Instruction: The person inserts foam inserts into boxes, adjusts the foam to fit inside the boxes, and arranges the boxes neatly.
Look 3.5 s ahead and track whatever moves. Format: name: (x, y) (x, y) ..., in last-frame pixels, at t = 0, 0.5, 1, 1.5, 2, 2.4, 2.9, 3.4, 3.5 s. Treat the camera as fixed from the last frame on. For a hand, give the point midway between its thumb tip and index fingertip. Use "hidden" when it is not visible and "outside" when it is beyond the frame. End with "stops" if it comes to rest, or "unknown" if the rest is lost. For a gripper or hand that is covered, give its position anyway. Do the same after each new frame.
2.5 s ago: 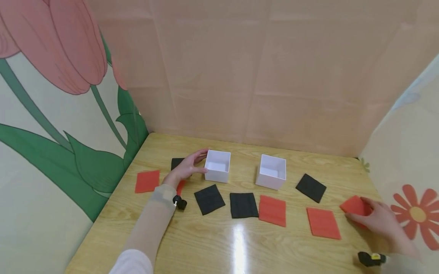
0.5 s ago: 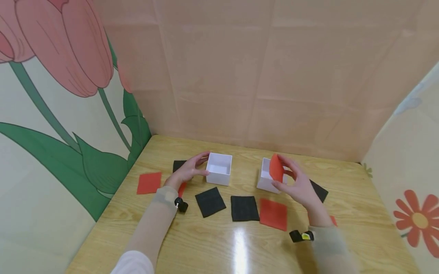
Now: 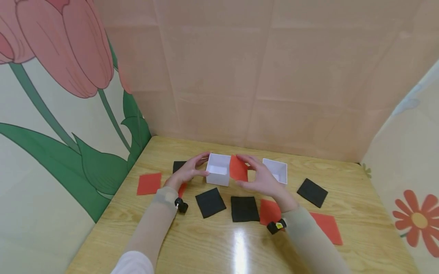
red foam square: (239, 169) (224, 163) (218, 162) (217, 163) (217, 163) (218, 163) stops
right hand: (244, 169) (230, 163) (223, 162) (222, 163) (223, 164) (224, 162) (234, 159) stops

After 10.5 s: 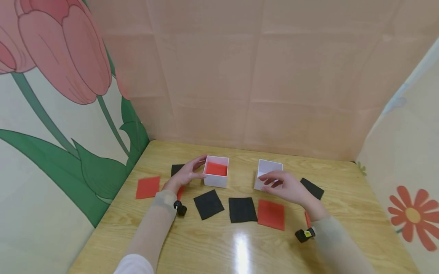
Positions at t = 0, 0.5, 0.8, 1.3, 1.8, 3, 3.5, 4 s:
red foam square: (308, 220) (308, 220) (308, 220) (308, 220) (321, 225) (317, 221) (312, 212) (305, 196)
right hand: (270, 186) (298, 199) (311, 208) (325, 221) (325, 226) (324, 225) (322, 217) (315, 201)

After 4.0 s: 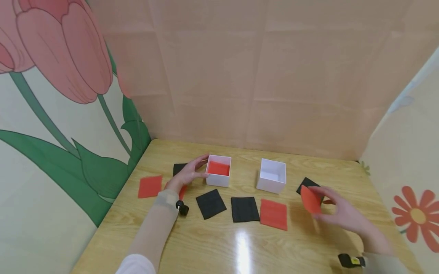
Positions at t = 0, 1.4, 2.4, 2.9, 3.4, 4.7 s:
red foam square: (311, 201) (253, 178) (219, 170) stops
right hand: (318, 201) (262, 178) (227, 170) (225, 165) stops

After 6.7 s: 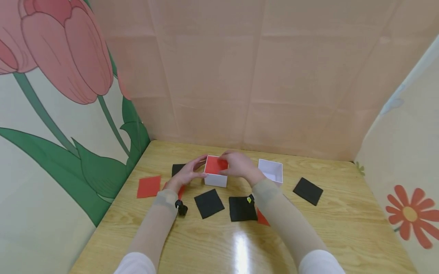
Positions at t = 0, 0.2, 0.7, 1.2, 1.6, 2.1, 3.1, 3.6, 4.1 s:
right hand: (227, 167) (227, 167) (222, 165) (220, 165) (219, 166) (218, 169) (223, 174) (224, 175) (223, 170)

